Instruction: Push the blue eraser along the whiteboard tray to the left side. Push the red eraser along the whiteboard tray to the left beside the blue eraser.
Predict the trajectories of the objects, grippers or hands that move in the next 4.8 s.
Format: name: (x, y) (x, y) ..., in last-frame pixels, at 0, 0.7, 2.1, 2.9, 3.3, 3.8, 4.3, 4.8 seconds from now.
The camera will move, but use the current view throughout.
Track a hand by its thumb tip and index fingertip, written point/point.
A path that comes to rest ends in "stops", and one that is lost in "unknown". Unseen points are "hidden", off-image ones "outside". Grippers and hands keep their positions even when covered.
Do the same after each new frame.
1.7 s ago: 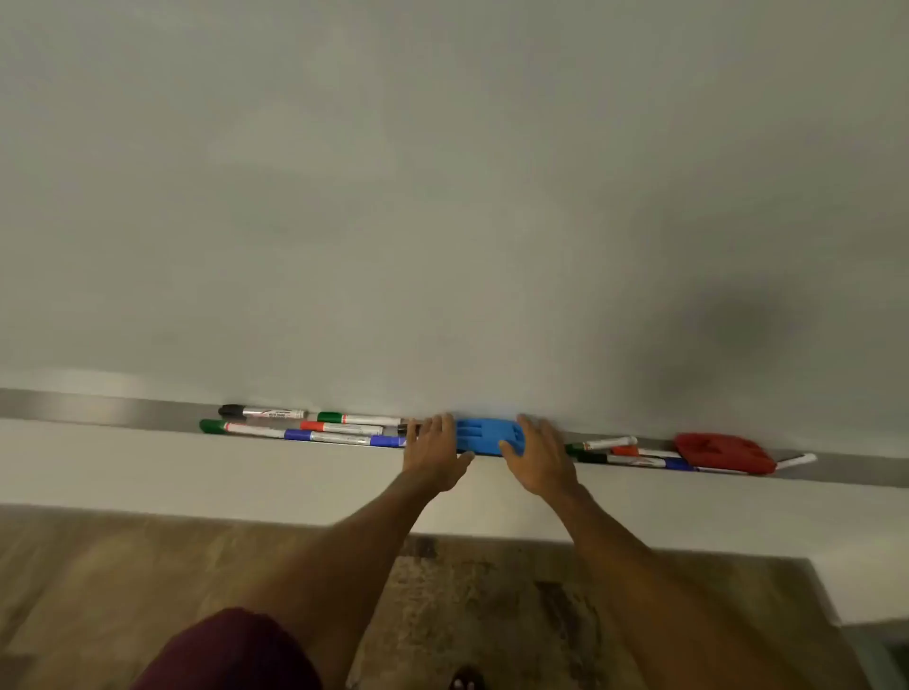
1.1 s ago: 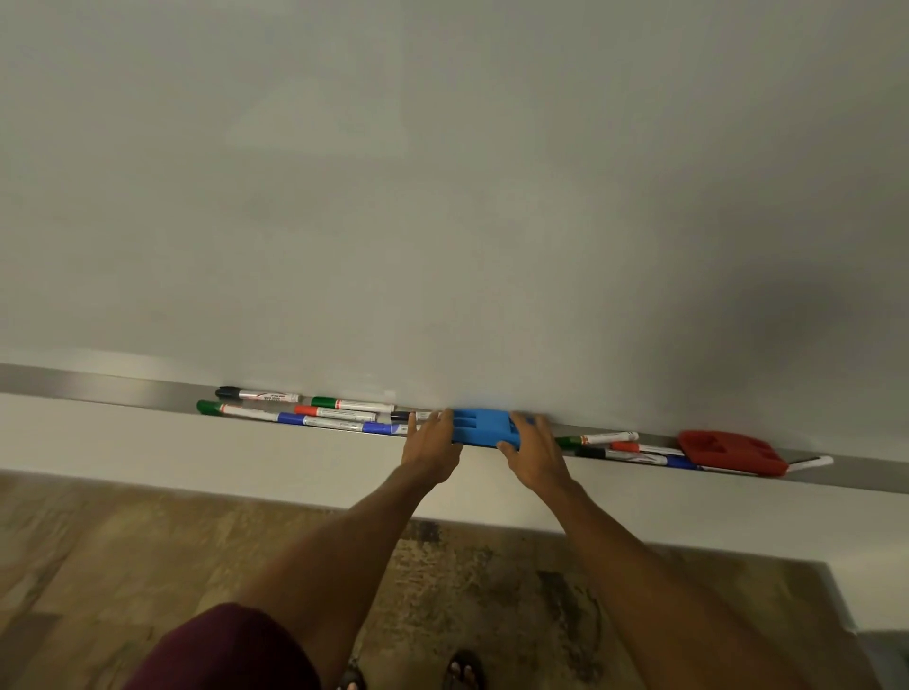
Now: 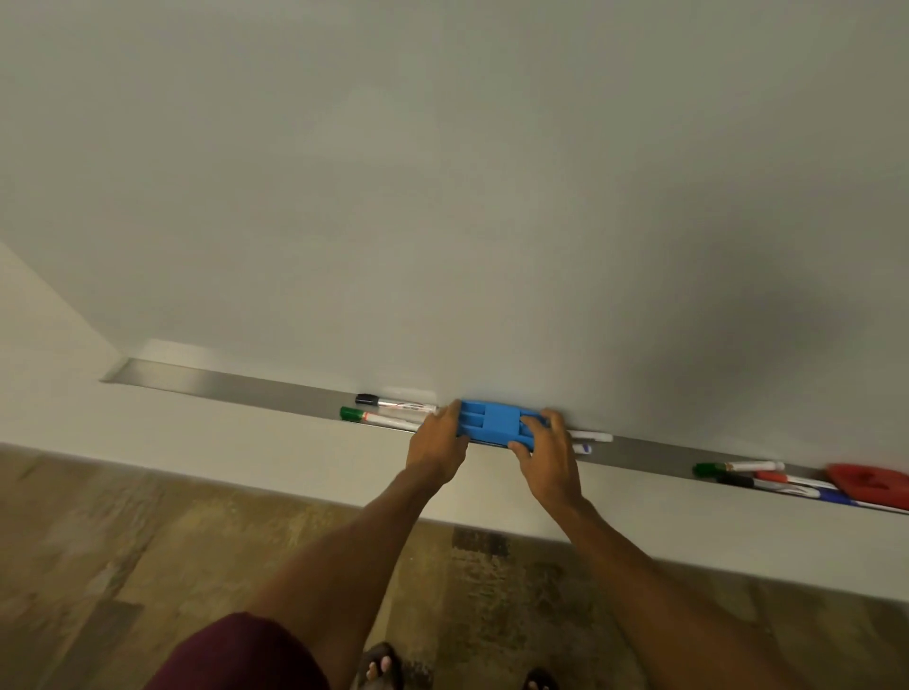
blue eraser: (498, 424) (314, 390) (234, 383) stops
left hand: (462, 432)/(451, 398) (267, 400)/(264, 367) (206, 396)/(194, 356) (322, 450)/(324, 397) (326, 452)/(326, 398) (351, 451)/(352, 398) (473, 460)/(463, 402) (620, 483)/(597, 425)
right hand: (506, 440)/(520, 416) (326, 405)/(330, 380) (245, 413)/(251, 386) (344, 444)/(351, 402) (396, 457)/(396, 414) (426, 456)/(431, 414) (519, 462)/(522, 423) (659, 472)/(648, 443)

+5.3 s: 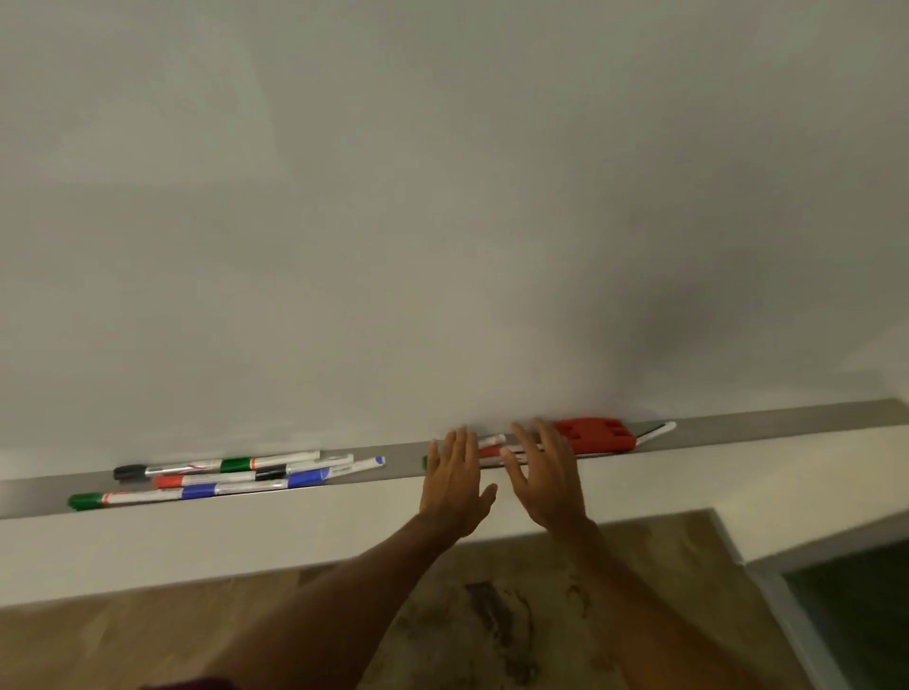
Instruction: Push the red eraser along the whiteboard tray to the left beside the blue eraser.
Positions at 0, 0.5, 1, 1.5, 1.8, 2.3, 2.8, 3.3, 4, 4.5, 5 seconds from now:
red eraser: (589, 435) (581, 436) (583, 439) (524, 448) (448, 454) (316, 466) (159, 474) (42, 484) outside outside outside
left hand: (498, 477)/(470, 426) (577, 463)/(543, 420) (576, 474)/(549, 429) (505, 478)/(481, 431) (420, 482)/(403, 440) (264, 495)/(248, 457) (81, 505)/(72, 476) outside outside outside outside
right hand: (505, 454)/(517, 429) (589, 431)/(604, 422) (593, 440)/(609, 429) (518, 458)/(541, 448) (435, 475)/(463, 451) (275, 496)/(308, 464) (93, 514)/(142, 475) outside/(11, 490) outside outside outside

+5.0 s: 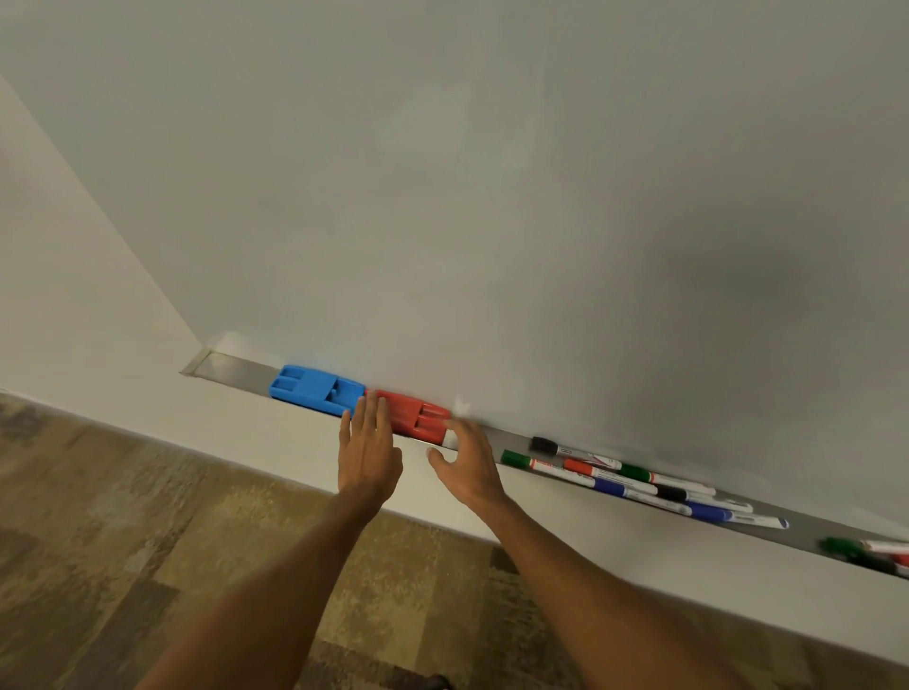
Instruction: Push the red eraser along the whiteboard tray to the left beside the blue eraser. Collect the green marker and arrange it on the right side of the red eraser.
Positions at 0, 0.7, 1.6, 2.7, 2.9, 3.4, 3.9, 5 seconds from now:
green-capped marker: (548, 471) (549, 471) (538, 457) (605, 489) stops
left hand: (385, 442)/(375, 393) (513, 491)/(507, 436) (537, 452)/(536, 455) (598, 470)/(603, 470) (603, 473)/(610, 474) (603, 473)/(604, 474) stops
right hand: (426, 448)/(442, 420) (545, 476)/(548, 451) (554, 462)/(547, 453) (721, 499)/(732, 498) (724, 489)/(744, 506) (706, 493)/(738, 509) (692, 517)/(697, 499) (674, 505)/(676, 482)

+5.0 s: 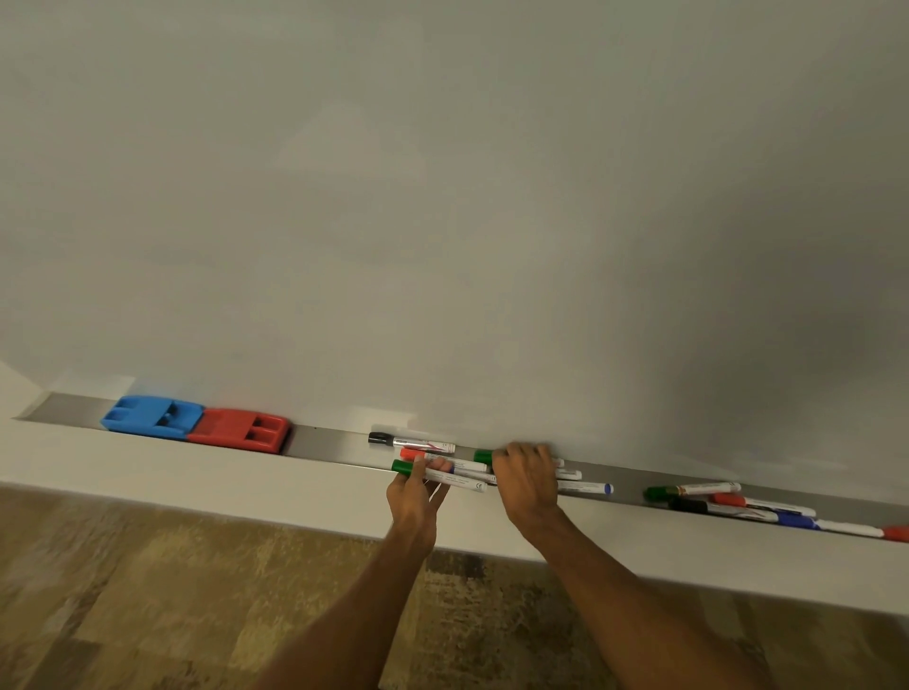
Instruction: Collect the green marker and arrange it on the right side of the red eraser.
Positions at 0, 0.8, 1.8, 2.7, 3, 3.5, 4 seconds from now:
green-capped marker: (439, 477) (440, 477) (473, 468) (537, 483) (556, 484) (565, 487) (566, 490)
green-capped marker: (511, 460) (511, 459) (484, 447) (524, 468) (538, 470) (545, 472) (551, 476)
green-capped marker: (695, 489) (695, 489) (695, 489) (695, 489) (693, 492) (683, 486) (627, 468)
left hand: (424, 461)/(431, 459) (425, 462)/(432, 460) (475, 467)/(472, 452) (538, 477)/(529, 470) (556, 477)/(541, 469) (563, 479)/(553, 473) (565, 481)/(560, 473)
right hand: (500, 477)/(504, 455) (486, 468)/(490, 451) (467, 448)/(478, 439) (635, 475)/(629, 476) (684, 494)/(682, 489) (674, 489)/(665, 486) (620, 472)/(609, 456)

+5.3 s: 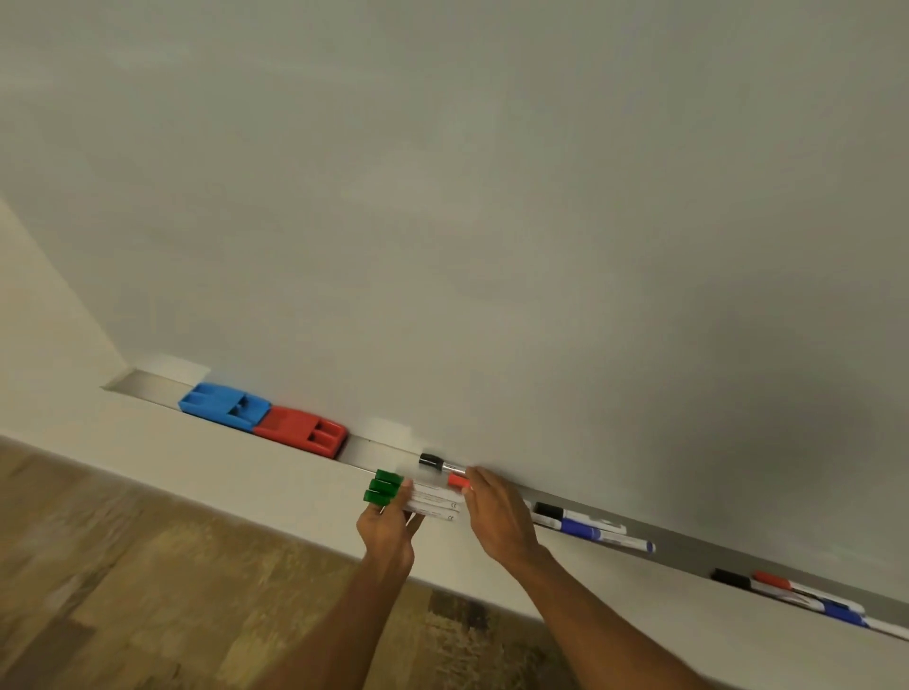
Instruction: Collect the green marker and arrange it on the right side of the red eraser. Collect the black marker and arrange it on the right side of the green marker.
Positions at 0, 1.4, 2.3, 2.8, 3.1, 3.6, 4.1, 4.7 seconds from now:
green-capped marker: (409, 506) (383, 475) (389, 467) (385, 466) (382, 467) (375, 466) stops
green-capped marker: (413, 497) (387, 466) (393, 459) (388, 457) (385, 458) (378, 458) stops
green-capped marker: (419, 487) (391, 456) (398, 451) (391, 449) (388, 450) (381, 448) stops
black-capped marker: (457, 468) (507, 485) stops
red-capped marker: (476, 489) (530, 504) stops
left hand: (409, 489)/(401, 491) (381, 457)/(381, 457) (379, 471)/(394, 437) (375, 471)/(388, 435) (378, 472)/(382, 439) (375, 474)/(374, 437) (414, 486)/(414, 446) (476, 515)/(473, 469)
right hand: (456, 496)/(463, 471) (421, 467)/(420, 457) (417, 462)/(420, 459) (416, 462)/(427, 460) (413, 465)/(427, 461) (410, 462)/(421, 458) (454, 476)/(460, 473) (509, 515)/(518, 481)

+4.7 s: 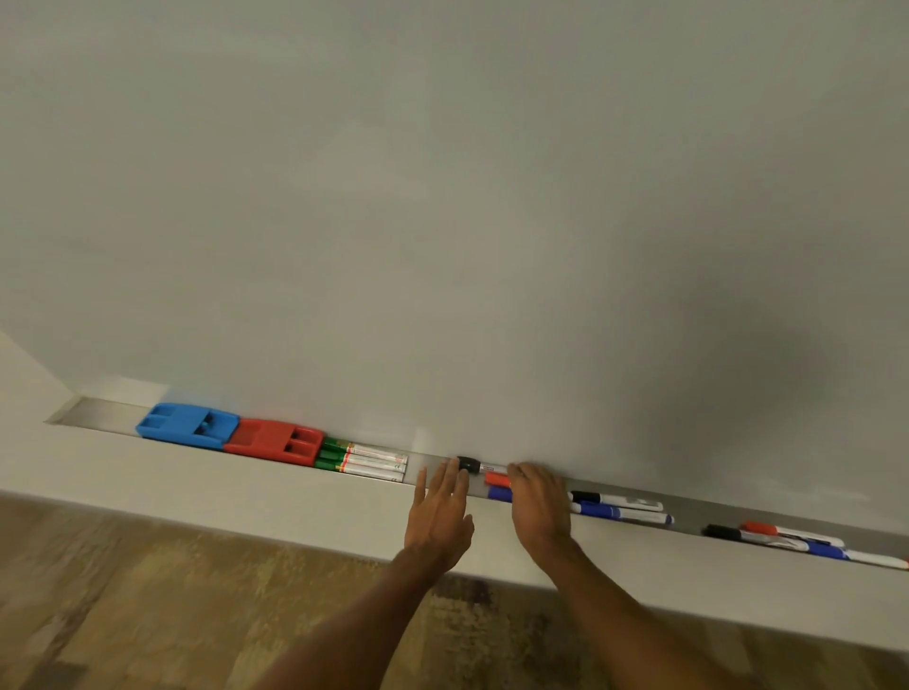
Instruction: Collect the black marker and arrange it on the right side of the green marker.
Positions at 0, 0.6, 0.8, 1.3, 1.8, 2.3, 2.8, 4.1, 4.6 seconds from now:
black-capped marker: (497, 469) (453, 466) (452, 471) (451, 457) (454, 483) (463, 499) (499, 499) (580, 502) (607, 505)
black-capped marker: (616, 501) (616, 501) (616, 501) (616, 501) (616, 501) (616, 501) (612, 500) (591, 490) (623, 498)
left hand: (473, 505)/(465, 459) (437, 500)/(428, 454) (432, 498)/(424, 452) (437, 475)/(436, 473) (444, 474)/(451, 475) (449, 490)/(454, 485) (489, 489)/(495, 483) (600, 498)/(594, 489) (630, 503)/(629, 496)
right hand: (506, 500)/(511, 465) (461, 488)/(458, 462) (456, 489)/(455, 456) (458, 479)/(459, 451) (485, 509)/(487, 493) (527, 496)/(534, 475) (597, 499)/(597, 491) (601, 507)/(602, 493) (638, 513)/(632, 501)

